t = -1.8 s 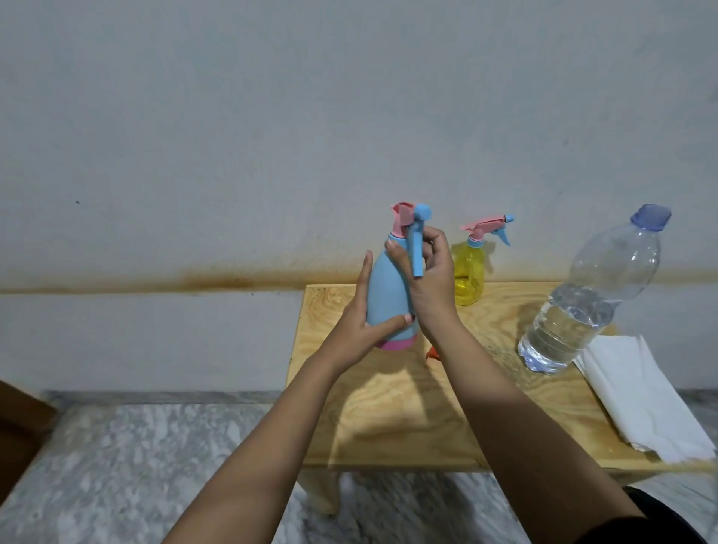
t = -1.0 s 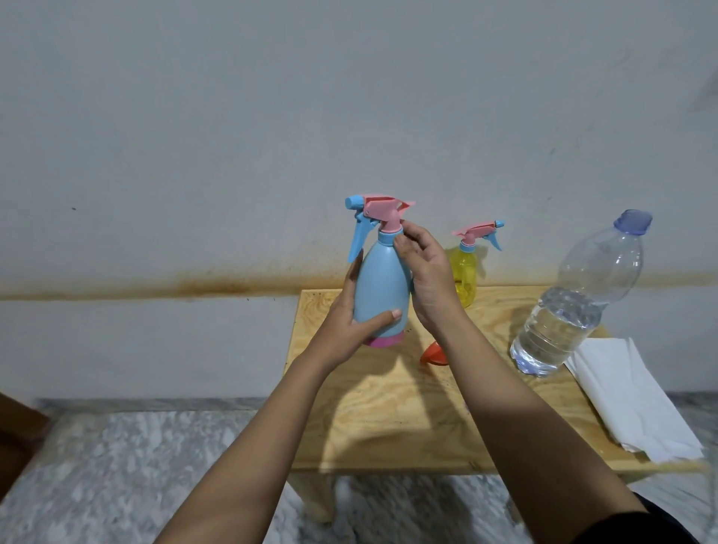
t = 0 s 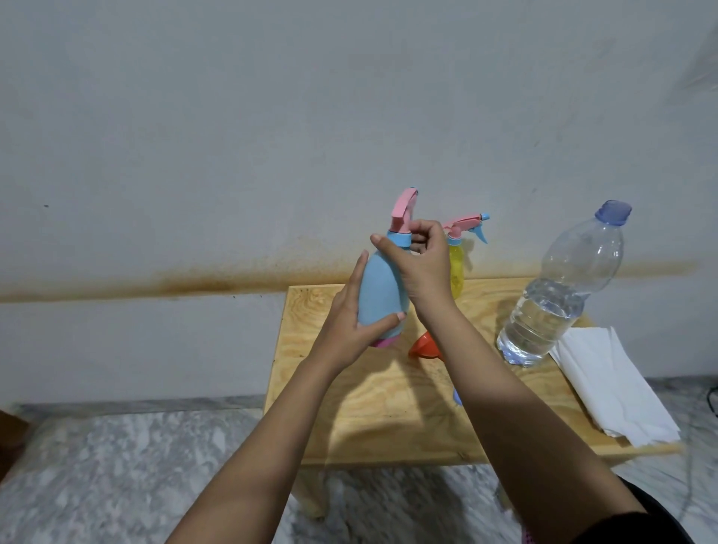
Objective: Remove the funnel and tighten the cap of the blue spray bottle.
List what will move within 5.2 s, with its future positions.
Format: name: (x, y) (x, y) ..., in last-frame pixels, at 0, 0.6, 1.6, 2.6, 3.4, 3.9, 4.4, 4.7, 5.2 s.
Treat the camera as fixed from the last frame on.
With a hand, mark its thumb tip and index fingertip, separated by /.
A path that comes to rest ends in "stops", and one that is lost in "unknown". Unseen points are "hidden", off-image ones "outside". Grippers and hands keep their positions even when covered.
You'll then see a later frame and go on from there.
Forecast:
blue spray bottle with pink trigger head: (384, 280) (375, 270) (375, 258) (386, 256) (389, 264) (395, 268) (396, 270) (398, 271) (391, 295)
left hand: (406, 311)/(364, 247) (399, 298)/(356, 237) (398, 289)/(351, 228) (402, 292)/(364, 227) (400, 294)/(368, 231) (410, 294)/(379, 233) (414, 300)/(375, 238) (422, 305)/(375, 241) (415, 331)/(375, 257)
right hand: (372, 234)/(401, 226) (366, 227)/(390, 215) (376, 219)/(384, 214) (397, 216)/(393, 212) (390, 216)/(381, 219) (396, 217)/(381, 218) (397, 218)/(392, 230) (398, 221)/(396, 234) (396, 248)/(379, 252)

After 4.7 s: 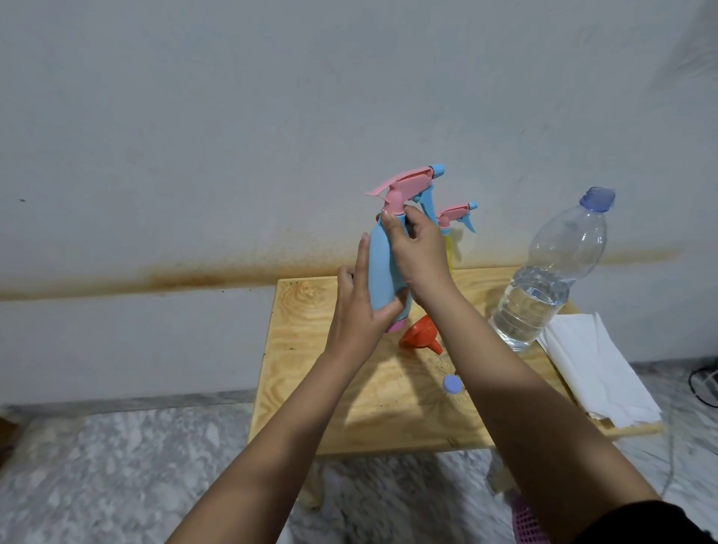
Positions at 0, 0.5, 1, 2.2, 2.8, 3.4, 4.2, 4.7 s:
blue spray bottle with pink trigger head: (385, 260) (378, 285) (373, 365) (372, 392) (371, 389) (362, 339) (380, 258) (382, 259)
left hand: (409, 294)/(361, 231) (402, 321)/(361, 247) (407, 393)/(351, 341) (395, 403)/(349, 361) (395, 399)/(349, 359) (382, 354)/(343, 305) (394, 271)/(369, 246) (386, 267)/(370, 242)
right hand: (383, 210)/(382, 223) (382, 238)/(366, 242) (350, 318)/(368, 326) (349, 346)/(359, 355) (347, 342)/(355, 349) (353, 303)/(349, 305) (378, 238)/(388, 233) (381, 251)/(388, 236)

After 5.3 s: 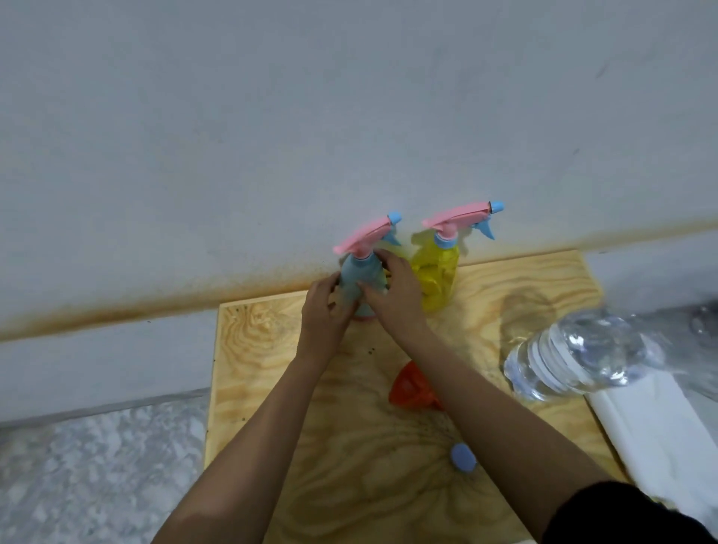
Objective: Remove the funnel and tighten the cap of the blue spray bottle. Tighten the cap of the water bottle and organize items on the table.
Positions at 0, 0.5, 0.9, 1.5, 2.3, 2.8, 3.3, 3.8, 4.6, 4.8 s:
large clear plastic water bottle: (623, 349) (623, 349) (623, 349) (646, 348) (649, 345) (660, 349) (654, 345) (652, 343) (665, 355) (660, 353)
small blue bottle cap: (463, 457) (463, 457) (462, 459) outside outside outside outside outside outside outside
left hand: (354, 294)/(343, 276) (454, 313)/(443, 287) outside/(658, 248) (688, 375)/(664, 268) (704, 358)/(679, 250) outside/(690, 253) (700, 356)/(679, 251) (698, 355)/(672, 252) outside/(691, 255) (690, 385)/(654, 259)
right hand: (361, 280)/(373, 254) (471, 367)/(474, 350) (450, 457)/(465, 428) outside outside outside outside outside outside outside

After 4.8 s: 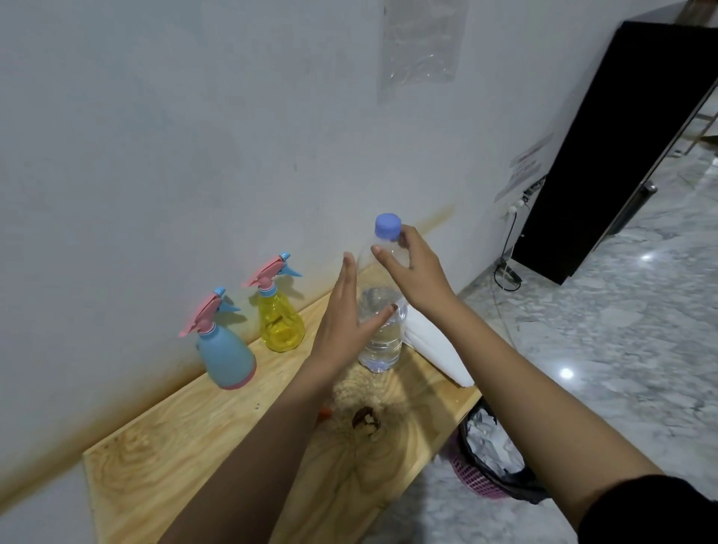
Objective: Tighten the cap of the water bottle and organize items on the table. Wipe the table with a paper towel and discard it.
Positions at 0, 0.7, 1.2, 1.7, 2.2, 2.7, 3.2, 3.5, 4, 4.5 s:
large clear plastic water bottle: (383, 294) (384, 292) (381, 294) (372, 271) (361, 224) (354, 216) (351, 220) (351, 221) (358, 223) (358, 223)
small blue bottle cap: (388, 225) (389, 223) (390, 227) (370, 209) (356, 172) (347, 166) (344, 168) (345, 166) (355, 165) (355, 165)
red plastic funnel: (324, 415) (312, 413) (325, 392) (334, 345) (336, 306) stops
left hand: (396, 301)/(350, 250) (312, 432)/(318, 386) (344, 405)/(326, 377) (353, 344)/(333, 335) (347, 308)/(322, 301) (339, 310)/(319, 299) (340, 308)/(317, 301) (336, 309)/(316, 300) (415, 317)/(411, 303) (440, 330)/(445, 324)
right hand: (375, 244)/(387, 232) (368, 335)/(394, 291) (363, 338)/(393, 295) (358, 312)/(378, 275) (348, 262)/(363, 235) (346, 259)/(355, 230) (343, 268)/(357, 234) (358, 267)/(362, 242) (449, 298)/(449, 295) (460, 337)/(464, 332)

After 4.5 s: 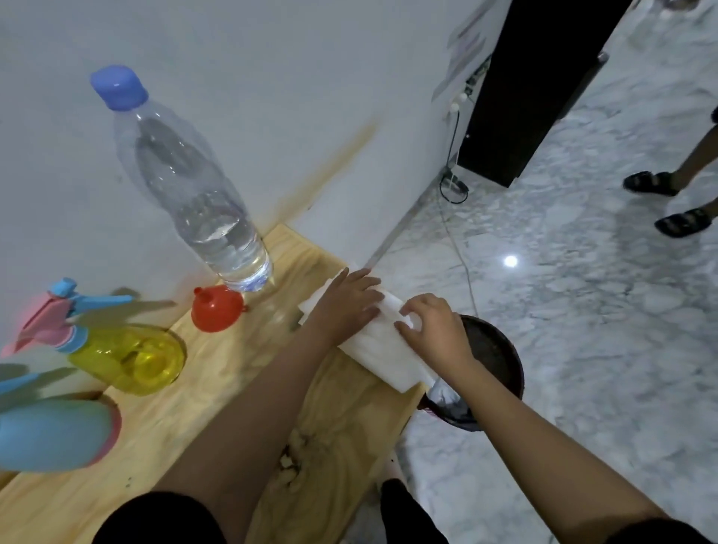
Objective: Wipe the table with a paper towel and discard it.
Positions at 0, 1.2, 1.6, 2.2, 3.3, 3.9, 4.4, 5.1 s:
single white paper towel: (381, 328) (377, 323) (373, 324) (379, 310) (302, 255) outside outside outside
left hand: (371, 310)/(377, 300) (341, 343)/(349, 331) (347, 330)/(351, 324) (342, 259)/(346, 255) (245, 206)/(254, 198) outside outside outside
right hand: (396, 320)/(401, 310) (400, 326)/(394, 324) (373, 339)/(384, 311) (407, 266)/(406, 264) (340, 214)/(329, 202) (25, 487)/(4, 494) outside (23, 536)/(1, 537)

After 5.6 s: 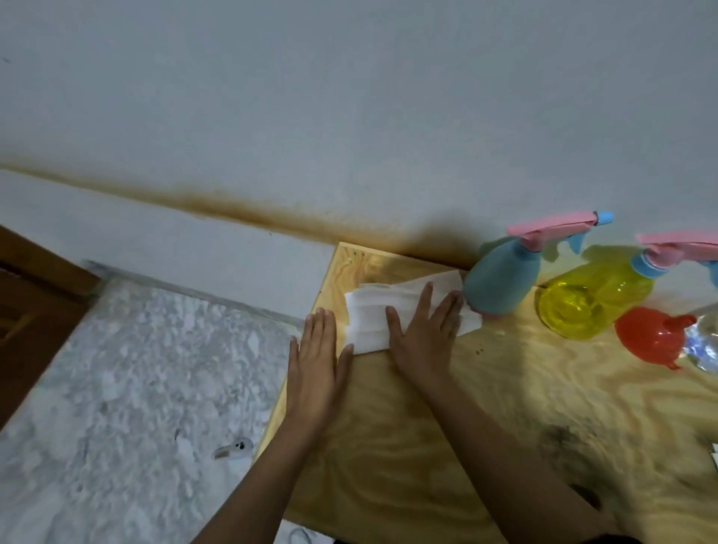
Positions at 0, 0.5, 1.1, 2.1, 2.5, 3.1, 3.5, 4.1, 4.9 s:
single white paper towel: (404, 310) (378, 302) (366, 320) (594, 435) (464, 400) (497, 465) outside outside outside
left hand: (347, 343)/(327, 309) (347, 361)/(323, 324) (333, 377)/(312, 338) (319, 442)/(289, 399) (313, 461)/(285, 412) (304, 455)/(278, 414) (421, 488)/(382, 430) (436, 498)/(396, 439) outside
right hand: (390, 306)/(436, 280) (361, 295)/(400, 265) (352, 328)/(351, 307) (566, 438)/(594, 421) (431, 411)/(461, 377) (501, 512)/(485, 465) outside/(639, 537) outside outside

